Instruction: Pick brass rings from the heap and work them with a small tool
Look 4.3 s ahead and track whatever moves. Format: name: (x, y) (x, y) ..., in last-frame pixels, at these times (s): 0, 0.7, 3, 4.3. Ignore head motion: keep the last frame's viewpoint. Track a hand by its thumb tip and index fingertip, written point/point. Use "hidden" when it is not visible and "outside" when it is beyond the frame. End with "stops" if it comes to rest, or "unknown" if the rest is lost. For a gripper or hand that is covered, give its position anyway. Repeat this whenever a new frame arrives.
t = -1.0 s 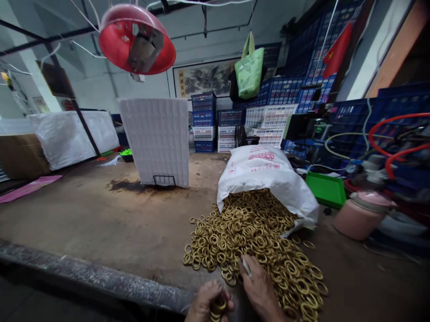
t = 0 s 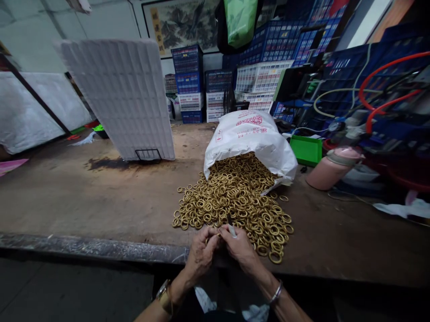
small knife with white-wrapped handle: (232, 229) (228, 240) hidden (217, 248)
brass ring: (220, 234) (218, 239) (215, 238) (209, 250)
left hand: (219, 236)/(221, 242) (216, 237)/(215, 246) (215, 237)/(212, 243) (211, 243)/(208, 249)
right hand: (220, 228)/(220, 235) (223, 238)/(221, 244) unknown

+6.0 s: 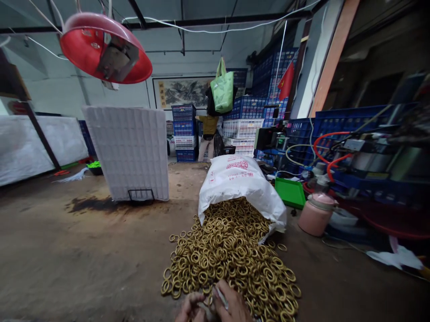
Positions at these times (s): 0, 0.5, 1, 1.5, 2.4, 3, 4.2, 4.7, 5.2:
small knife with white-wrapped handle: (221, 296) (224, 304) (228, 312) (229, 309) (216, 311) (204, 294) (228, 304) (231, 317) outside

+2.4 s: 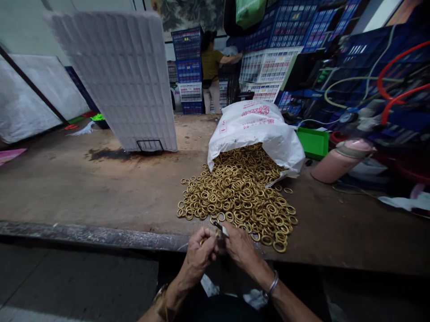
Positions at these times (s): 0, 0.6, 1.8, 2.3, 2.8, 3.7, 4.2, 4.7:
small knife with white-wrapped handle: (222, 229) (212, 219) (233, 225) (235, 233) (224, 238) (210, 210) (219, 226) (223, 224)
left hand: (219, 236)/(216, 243) (206, 236)/(208, 235) (218, 238)/(224, 239) (220, 237)/(222, 248) (220, 234)/(217, 243) (202, 235)/(208, 235) (204, 226)/(206, 233) (211, 231)/(211, 240)
right hand: (231, 239)/(222, 233) (217, 222)/(216, 218) (224, 229)/(225, 236) (225, 227)/(225, 237) (234, 248)/(223, 241) (218, 215)/(213, 207) (224, 233)/(215, 226) (214, 225)/(215, 231)

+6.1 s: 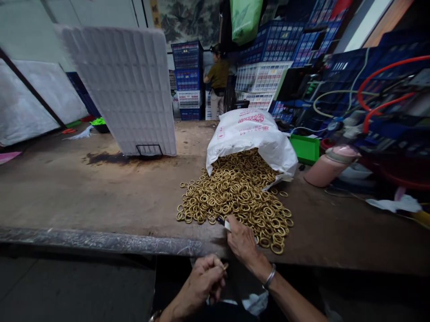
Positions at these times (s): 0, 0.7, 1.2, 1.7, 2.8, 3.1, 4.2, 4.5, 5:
small knife with white-wrapped handle: (225, 224) (222, 210) (235, 223) (237, 229) (222, 243) (225, 232) (220, 223) (220, 227) (225, 224)
brass ring: hidden hidden (226, 227) (225, 236) (217, 243) (221, 244) hidden hidden hidden
right hand: (234, 230)/(226, 225) (231, 214)/(226, 208) (229, 227)/(227, 226) (226, 230)/(225, 235) (231, 249)/(222, 246) (233, 237)/(227, 235) (224, 227)/(220, 223) (220, 228)/(216, 226) (216, 221)/(219, 233)

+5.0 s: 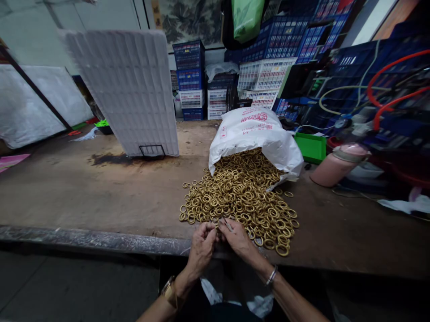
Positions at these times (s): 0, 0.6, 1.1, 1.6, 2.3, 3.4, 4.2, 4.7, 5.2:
small knife with white-wrapped handle: (228, 224) (227, 231) (221, 237) (226, 232) (222, 234) (229, 233) (220, 228) (215, 222) (234, 215)
brass ring: (217, 227) (219, 234) (216, 240) hidden hidden hidden hidden hidden hidden
left hand: (218, 228)/(220, 232) (215, 231)/(216, 241) (215, 232)/(215, 238) (203, 231)/(205, 237) (209, 230)/(210, 233) (214, 233)/(214, 244) (213, 239)/(215, 248) (200, 234)/(205, 240) (210, 225)/(209, 225)
right hand: (219, 222)/(222, 233) (224, 232)/(223, 239) (229, 243)/(221, 240) (233, 235)/(228, 233) (227, 237)/(220, 234) (223, 233)/(223, 240) (227, 233)/(221, 229) (223, 227)/(218, 224) (222, 215)/(226, 223)

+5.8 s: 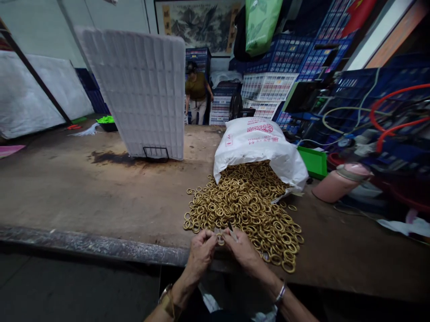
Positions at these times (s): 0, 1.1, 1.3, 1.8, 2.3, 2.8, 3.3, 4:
small knife with white-wrapped handle: (232, 233) (231, 236) (232, 235) (236, 240) (227, 244) (230, 235) (222, 234) (222, 228)
left hand: (219, 234)/(214, 241) (222, 239)/(223, 247) (222, 238)/(223, 246) (225, 236)/(222, 244) (225, 238)/(221, 245) (219, 244)/(218, 254) (203, 240)/(207, 235) (206, 243)/(206, 244)
right hand: (222, 232)/(225, 241) (221, 232)/(224, 244) (223, 233)/(225, 245) (228, 236)/(226, 244) (235, 251)/(225, 245) (236, 242)/(228, 237) (230, 237)/(225, 231) (228, 232)/(226, 230)

